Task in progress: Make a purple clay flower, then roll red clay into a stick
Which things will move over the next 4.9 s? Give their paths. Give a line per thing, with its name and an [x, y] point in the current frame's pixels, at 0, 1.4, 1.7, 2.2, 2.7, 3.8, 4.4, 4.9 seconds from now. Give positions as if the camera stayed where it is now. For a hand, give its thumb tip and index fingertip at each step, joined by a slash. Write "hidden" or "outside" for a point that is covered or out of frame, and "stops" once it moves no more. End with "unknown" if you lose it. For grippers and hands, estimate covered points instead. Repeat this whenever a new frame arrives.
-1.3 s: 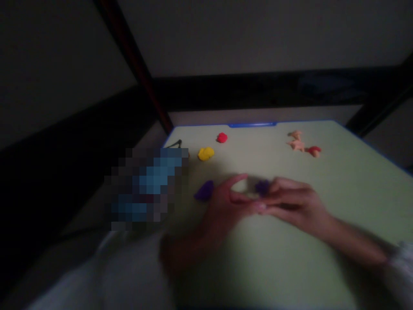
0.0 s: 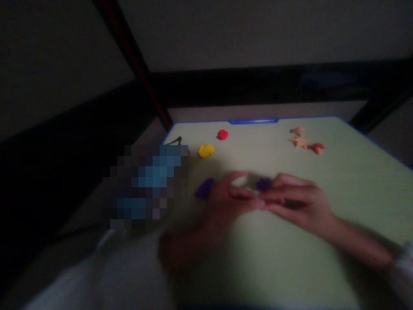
left hand: [264, 202]/[248, 175] [262, 197]/[249, 174] [262, 198]/[250, 175] [260, 194]/[252, 178] [263, 198]/[254, 179] [266, 202]/[250, 176] [262, 197]/[247, 173] [264, 197]/[245, 171]
right hand: [264, 207]/[257, 200] [268, 203]/[260, 199] [267, 205]/[258, 196] [271, 204]/[257, 199] [272, 205]/[258, 200] [261, 208]/[256, 206] [265, 200]/[259, 195] [265, 201]/[258, 199]

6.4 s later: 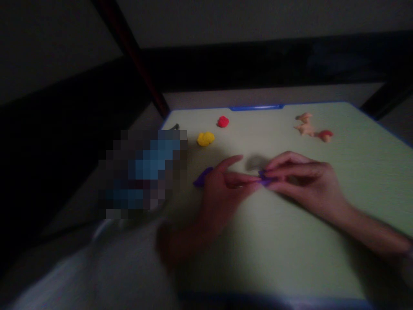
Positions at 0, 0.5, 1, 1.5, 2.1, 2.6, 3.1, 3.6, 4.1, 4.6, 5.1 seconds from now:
left hand: [263, 184]/[243, 157] [262, 184]/[244, 159] [264, 188]/[249, 162] [264, 187]/[249, 162] [261, 184]/[246, 161] [265, 182]/[249, 161] [265, 185]/[246, 160] [264, 179]/[260, 198] [267, 183]/[262, 202] [269, 187]/[267, 195] [269, 187]/[269, 192]

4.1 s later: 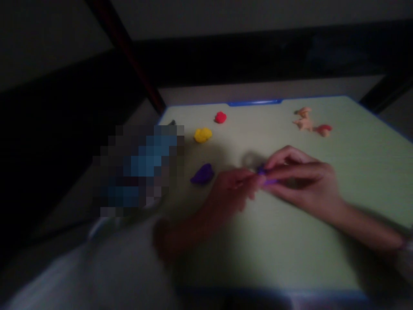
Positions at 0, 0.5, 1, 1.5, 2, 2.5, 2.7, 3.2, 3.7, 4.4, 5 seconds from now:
left hand: [264, 179]/[259, 198] [266, 183]/[264, 191] [266, 182]/[266, 188] [264, 182]/[264, 189] [267, 181]/[267, 185] [265, 180]/[264, 186] [264, 182]/[264, 187] [262, 175]/[258, 186] [261, 175]/[256, 188] [260, 175]/[251, 190] [262, 175]/[249, 190]
right hand: [263, 187]/[258, 180] [263, 188]/[259, 182] [268, 186]/[262, 183] [267, 186]/[261, 178] [268, 186]/[262, 184] [265, 186]/[259, 176] [266, 187]/[260, 180] [270, 181]/[264, 176] [270, 180]/[264, 175] [267, 183]/[262, 176] [269, 184]/[262, 177]

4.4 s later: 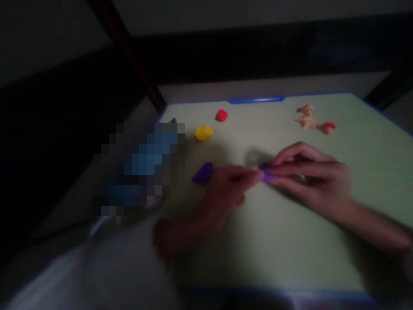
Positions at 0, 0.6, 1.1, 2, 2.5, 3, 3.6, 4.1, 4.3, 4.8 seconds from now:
left hand: [262, 174]/[253, 189] [264, 174]/[251, 189] [266, 172]/[251, 190] [266, 177]/[261, 188] [265, 181]/[263, 181] [264, 178]/[260, 186] [262, 175]/[258, 182] [264, 179]/[262, 176] [262, 177]/[262, 179] [263, 176]/[255, 190]
right hand: [270, 182]/[264, 175] [272, 183]/[265, 175] [271, 183]/[265, 179] [268, 184]/[265, 176] [270, 184]/[267, 174] [272, 182]/[268, 173] [273, 181]/[270, 171] [275, 181]/[272, 170] [277, 180]/[274, 174] [275, 182]/[271, 176]

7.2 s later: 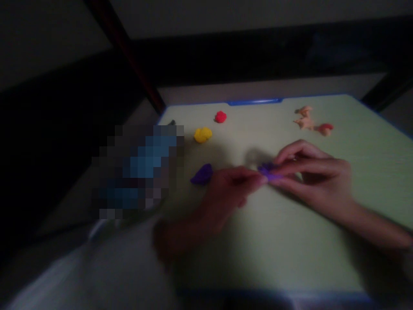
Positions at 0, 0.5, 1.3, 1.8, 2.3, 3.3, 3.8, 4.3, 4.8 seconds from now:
small purple clay piece: [272, 177] [274, 180] [276, 184] [277, 186] [276, 186] [276, 181] [274, 181] [275, 179] [275, 178]
left hand: [265, 178]/[263, 185] [268, 179]/[260, 196] [275, 184]/[264, 195] [275, 182]/[264, 195] [277, 181]/[267, 194] [269, 179]/[265, 193] [271, 181]/[268, 189] [270, 180]/[265, 191] [268, 180]/[261, 193]
right hand: [272, 182]/[270, 177] [272, 188]/[269, 180] [271, 191]/[268, 183] [272, 194]/[269, 186] [271, 192]/[267, 185] [274, 187]/[270, 179] [272, 187]/[267, 183] [273, 185]/[269, 180] [274, 185]/[270, 179]

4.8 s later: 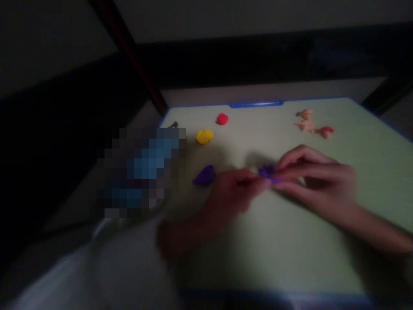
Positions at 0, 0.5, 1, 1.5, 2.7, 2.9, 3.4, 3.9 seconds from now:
small purple clay piece: [276, 180] [274, 181] [277, 182] [278, 182] [271, 192] [271, 196] [274, 183] [274, 184]
left hand: [268, 182]/[262, 195] [269, 183]/[268, 188] [267, 181]/[269, 188] [270, 183]/[272, 189] [269, 185]/[258, 206] [271, 188]/[262, 208] [270, 183]/[265, 194] [269, 183]/[260, 198]
right hand: [274, 187]/[271, 182] [272, 188]/[269, 182] [273, 190]/[269, 181] [273, 188]/[271, 183] [269, 203]/[269, 194] [269, 203]/[269, 199] [271, 189]/[269, 186] [272, 189]/[264, 183]

